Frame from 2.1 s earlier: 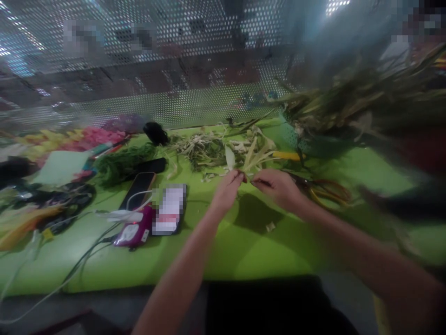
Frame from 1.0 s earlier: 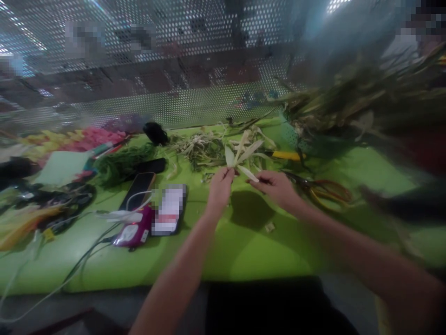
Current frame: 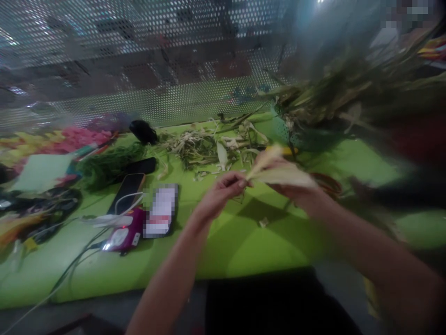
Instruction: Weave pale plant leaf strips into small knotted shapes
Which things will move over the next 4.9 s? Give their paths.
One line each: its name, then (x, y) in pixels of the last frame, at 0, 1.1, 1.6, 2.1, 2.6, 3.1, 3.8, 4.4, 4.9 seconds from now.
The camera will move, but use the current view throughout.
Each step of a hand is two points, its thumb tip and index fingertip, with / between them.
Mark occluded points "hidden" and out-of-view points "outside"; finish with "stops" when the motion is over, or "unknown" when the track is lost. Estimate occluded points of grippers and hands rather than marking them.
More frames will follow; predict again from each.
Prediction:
pale woven leaf strip sprig: (255, 173) (241, 161) (259, 195) (237, 164) (239, 169) (240, 166) (252, 169) stops
left hand: (245, 183)/(247, 186) (237, 173)/(238, 177) (251, 194)/(255, 195) (234, 170)/(235, 175) (230, 175)/(232, 175) (237, 173)/(236, 176) (245, 177)/(248, 176) (244, 184)/(245, 181) (244, 187)/(247, 183)
right hand: (259, 164)/(262, 166) (250, 175)/(252, 177) (252, 175)/(254, 177) (240, 184)/(243, 184) (249, 174)/(248, 175) (246, 178)/(245, 174) (248, 172)/(253, 175) (248, 170)/(259, 174) (249, 171)/(260, 176)

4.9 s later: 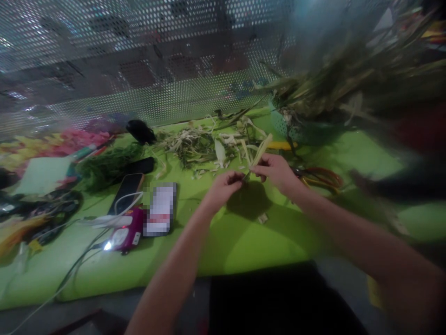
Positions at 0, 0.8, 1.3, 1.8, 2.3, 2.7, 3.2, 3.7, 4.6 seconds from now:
pale woven leaf strip sprig: (251, 167) (251, 171) (250, 176) (248, 184) (248, 188) (246, 185) (244, 184) (243, 189) (242, 184)
right hand: (246, 167)/(258, 172) (250, 176)/(254, 178) (252, 181)/(250, 181) (254, 181)/(252, 182) (246, 177)/(250, 179) (249, 178)/(247, 177) (247, 179)/(243, 177) (249, 180)/(249, 182) (248, 175)/(245, 171)

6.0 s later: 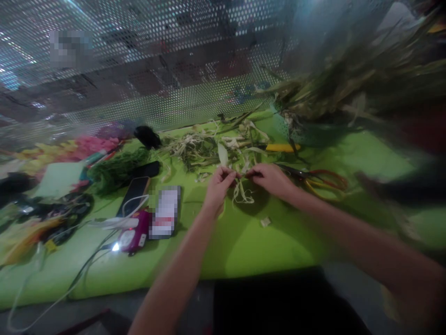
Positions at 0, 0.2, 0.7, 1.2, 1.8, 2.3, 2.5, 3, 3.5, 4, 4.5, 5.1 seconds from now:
pale woven leaf strip sprig: (240, 182) (240, 183) (241, 181) (248, 189) (245, 185) (242, 186) (243, 186) (244, 188) (244, 187) (245, 187) (242, 180) (244, 181)
left hand: (237, 174)/(234, 175) (235, 174)/(233, 176) (239, 180)/(234, 177) (245, 184)/(243, 182) (242, 181)/(238, 181) (242, 183)/(238, 180) (242, 184)/(238, 181) (241, 184)/(241, 178) (241, 179)/(242, 179) (242, 179)/(242, 179) (238, 177)/(234, 177) (237, 174)/(233, 178)
right hand: (254, 178)/(247, 178) (253, 177)/(248, 178) (251, 178)/(249, 179) (248, 176)/(245, 177) (248, 179)/(248, 181) (247, 184)/(248, 187) (247, 182)/(247, 183) (250, 182)/(249, 184) (247, 179)/(243, 177) (250, 180)/(247, 178) (254, 175)/(253, 173) (247, 175)/(250, 173)

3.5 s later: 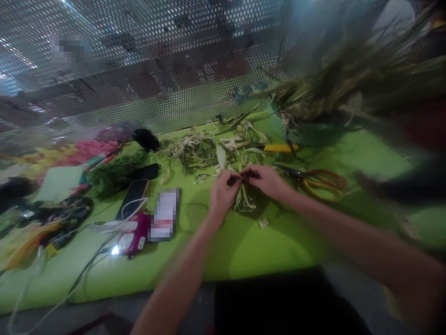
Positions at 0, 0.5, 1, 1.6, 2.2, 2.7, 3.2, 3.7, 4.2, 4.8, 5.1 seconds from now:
pale woven leaf strip sprig: (242, 188) (243, 188) (241, 181) (242, 182) (241, 179) (238, 167) (235, 170) (232, 168) (247, 164) (237, 169) (245, 172)
left hand: (239, 180)/(240, 180) (241, 180)/(240, 180) (236, 178)/(232, 178) (235, 175)/(231, 179) (236, 175)/(232, 177) (234, 173)/(236, 176) (238, 175)/(238, 177) (239, 175)/(237, 177) (244, 179)/(243, 184) (237, 174)/(241, 179) (239, 179)/(240, 186)
right hand: (245, 180)/(241, 178) (248, 181)/(245, 179) (252, 176)/(251, 174) (245, 176)/(248, 174) (243, 175)/(249, 179) (244, 180)/(249, 180) (244, 178)/(245, 171) (245, 186)/(242, 188) (251, 168)/(254, 166) (245, 183)/(248, 178) (249, 172)/(251, 169)

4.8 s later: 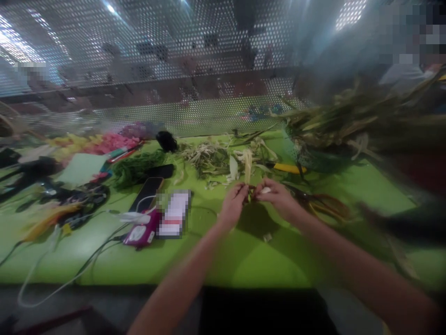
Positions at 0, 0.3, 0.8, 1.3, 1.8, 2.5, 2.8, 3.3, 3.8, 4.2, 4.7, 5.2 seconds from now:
pale woven leaf strip sprig: (249, 182) (256, 186) (249, 186) (263, 195) (260, 184) (251, 187) (248, 186) (255, 190) (259, 200) (256, 190) (256, 193) (259, 196)
left hand: (248, 187)/(251, 192) (248, 191)/(249, 198) (248, 186)/(249, 193) (262, 200)/(263, 207) (255, 194)/(256, 200) (251, 189)/(250, 197) (249, 189)/(249, 195) (251, 192)/(253, 194) (258, 201)/(262, 201) (255, 190)/(257, 194) (256, 195)/(260, 201) (260, 198)/(263, 201)
right hand: (256, 196)/(258, 192) (260, 187)/(263, 184) (260, 186)/(264, 185) (260, 184)/(265, 188) (264, 180)/(269, 181) (257, 196)/(256, 195) (254, 200)/(252, 199) (262, 185)/(260, 183) (256, 193)/(253, 191) (263, 186)/(262, 183) (260, 187)/(259, 188) (260, 187)/(261, 187)

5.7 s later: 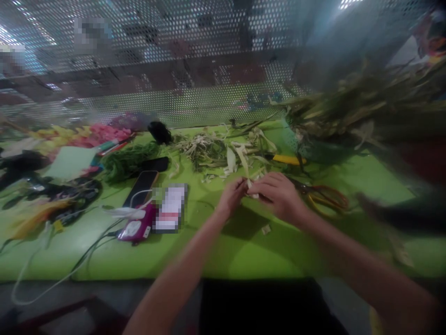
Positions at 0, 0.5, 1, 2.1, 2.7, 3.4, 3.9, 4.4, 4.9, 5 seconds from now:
pale woven leaf strip sprig: (249, 184) (250, 181) (250, 182) (257, 178) (251, 177) (252, 186) (252, 181) (253, 181) (249, 184) (251, 185)
left hand: (251, 183)/(250, 188) (248, 178)/(251, 184) (248, 180)/(250, 184) (256, 188)/(256, 194) (250, 183)/(249, 191) (252, 191)/(254, 194) (254, 192)/(255, 197) (258, 190)/(259, 190) (254, 191)/(253, 192) (255, 192)/(252, 194)
right hand: (253, 194)/(248, 195) (257, 186)/(255, 183) (255, 187)/(252, 186) (256, 181)/(262, 185) (254, 182)/(255, 189) (255, 187)/(251, 186) (252, 185)/(257, 184) (254, 183)/(259, 185) (254, 188)/(253, 186) (253, 189)/(253, 189)

